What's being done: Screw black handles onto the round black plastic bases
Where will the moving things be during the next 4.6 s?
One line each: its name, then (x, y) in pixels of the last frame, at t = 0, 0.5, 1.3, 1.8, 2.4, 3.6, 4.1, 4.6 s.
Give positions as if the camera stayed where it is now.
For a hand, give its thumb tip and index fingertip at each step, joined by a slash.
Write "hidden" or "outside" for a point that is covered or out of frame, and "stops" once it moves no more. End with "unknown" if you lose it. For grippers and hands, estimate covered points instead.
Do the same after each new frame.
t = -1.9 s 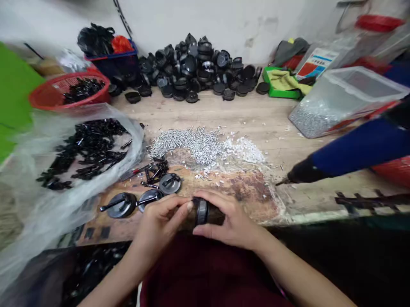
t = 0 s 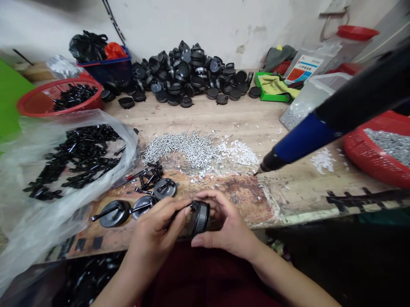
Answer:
round black base with handle: (200, 217) (199, 218) (201, 193) (202, 191) (208, 190) (212, 187) (210, 191) (202, 198)
left hand: (186, 215)/(194, 204) (189, 207)/(192, 204) (202, 196)/(195, 190) (174, 160)/(175, 163) (189, 165)/(190, 169) (194, 165)/(192, 170) (202, 188)/(209, 185) (191, 198)/(199, 197)
right hand: (192, 251)/(199, 199) (195, 246)/(199, 205) (205, 196)/(199, 181) (209, 188)/(205, 176) (214, 189)/(210, 178) (221, 188)/(222, 171) (218, 191)/(219, 165) (212, 196)/(211, 161)

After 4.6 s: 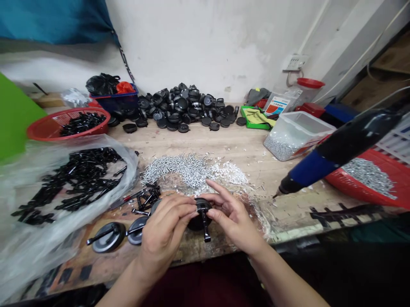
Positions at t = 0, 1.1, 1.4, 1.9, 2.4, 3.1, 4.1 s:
round black base with handle: (199, 214) (206, 211) (202, 226) (189, 232) (172, 232) (164, 224) (157, 223)
left hand: (190, 214)/(197, 212) (198, 219)/(208, 198) (197, 234)/(204, 213) (198, 243)/(194, 217) (183, 237)/(174, 212) (172, 226)/(175, 213) (166, 221)/(168, 207)
right hand: (208, 212)/(206, 181) (215, 208)/(215, 184) (204, 230)/(204, 209) (196, 227)/(200, 216) (176, 221)/(182, 216) (164, 176)/(161, 179) (166, 183)/(164, 179)

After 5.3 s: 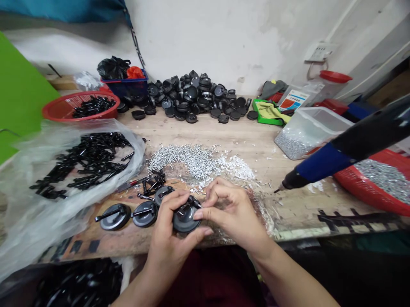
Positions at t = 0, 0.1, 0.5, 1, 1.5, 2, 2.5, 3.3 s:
round black base with handle: (186, 217) (187, 215) (196, 216) (199, 213) (196, 215) (203, 217) (212, 217) (208, 216)
small silver screw: (198, 206) (200, 205) (207, 207) (210, 205) (207, 206) (214, 208) (223, 206) hidden
left hand: (206, 226)/(187, 200) (207, 226)/(189, 200) (214, 228)/(198, 200) (211, 221)/(206, 201) (213, 226)/(197, 200) (225, 231)/(206, 203) (219, 224)/(214, 206) (228, 231)/(208, 201)
right hand: (194, 211)/(209, 214) (194, 213)/(210, 213) (203, 214)/(218, 216) (208, 213)/(221, 209) (203, 212)/(221, 217) (210, 213)/(220, 217) (221, 214)/(234, 211) (216, 211)/(223, 214)

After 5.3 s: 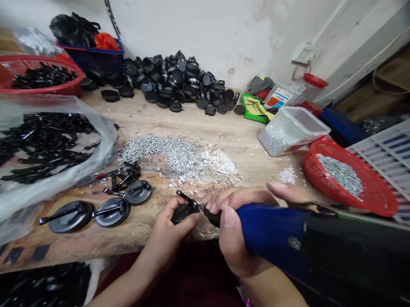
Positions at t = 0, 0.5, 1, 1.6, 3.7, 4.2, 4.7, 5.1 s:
left hand: (201, 214)/(189, 212) (200, 217)/(190, 215) (201, 220)/(191, 219) (195, 222)/(185, 214) unknown

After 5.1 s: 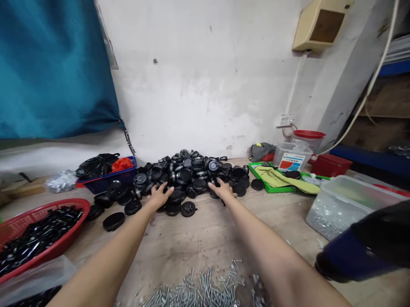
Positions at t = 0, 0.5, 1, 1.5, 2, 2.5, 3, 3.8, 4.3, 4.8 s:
bunch of round black bases: (184, 194) (186, 208) (183, 255) (185, 258) (181, 263) stops
left hand: (168, 191)/(165, 187) (184, 199)/(178, 195) (182, 231)/(179, 222) (180, 269)/(175, 252) unknown
right hand: (213, 182)/(218, 179) (188, 203)/(193, 194) (188, 229)/(193, 220) (190, 250)/(196, 235) unknown

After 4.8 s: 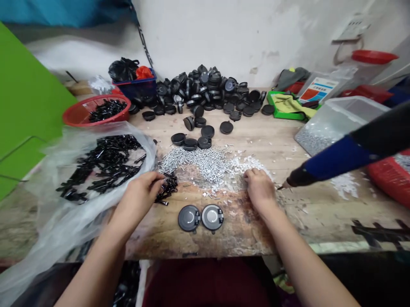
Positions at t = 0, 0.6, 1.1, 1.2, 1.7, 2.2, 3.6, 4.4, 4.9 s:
black plastic handle: hidden (181, 171) (206, 207) (212, 211) (219, 208) (212, 216) (221, 215) stops
small white plastic piece: hidden (234, 180) (219, 195) (220, 198) (221, 198) hidden hidden hidden hidden
left hand: (165, 181)/(167, 180) (183, 177)/(186, 174) (209, 204)/(209, 197) (214, 208)/(212, 200) (218, 209)/(217, 204) (212, 220)/(214, 214) (217, 219)/(221, 216) (217, 222)/(222, 217) (212, 226)/(221, 215)
right hand: (249, 177)/(244, 180) (236, 180)/(235, 179) (220, 195)/(222, 195) (222, 196)/(222, 198) (223, 203)/(223, 205) (226, 218)/(222, 207) (225, 219)/(221, 210) (225, 219)/(222, 210) (225, 217)/(221, 215)

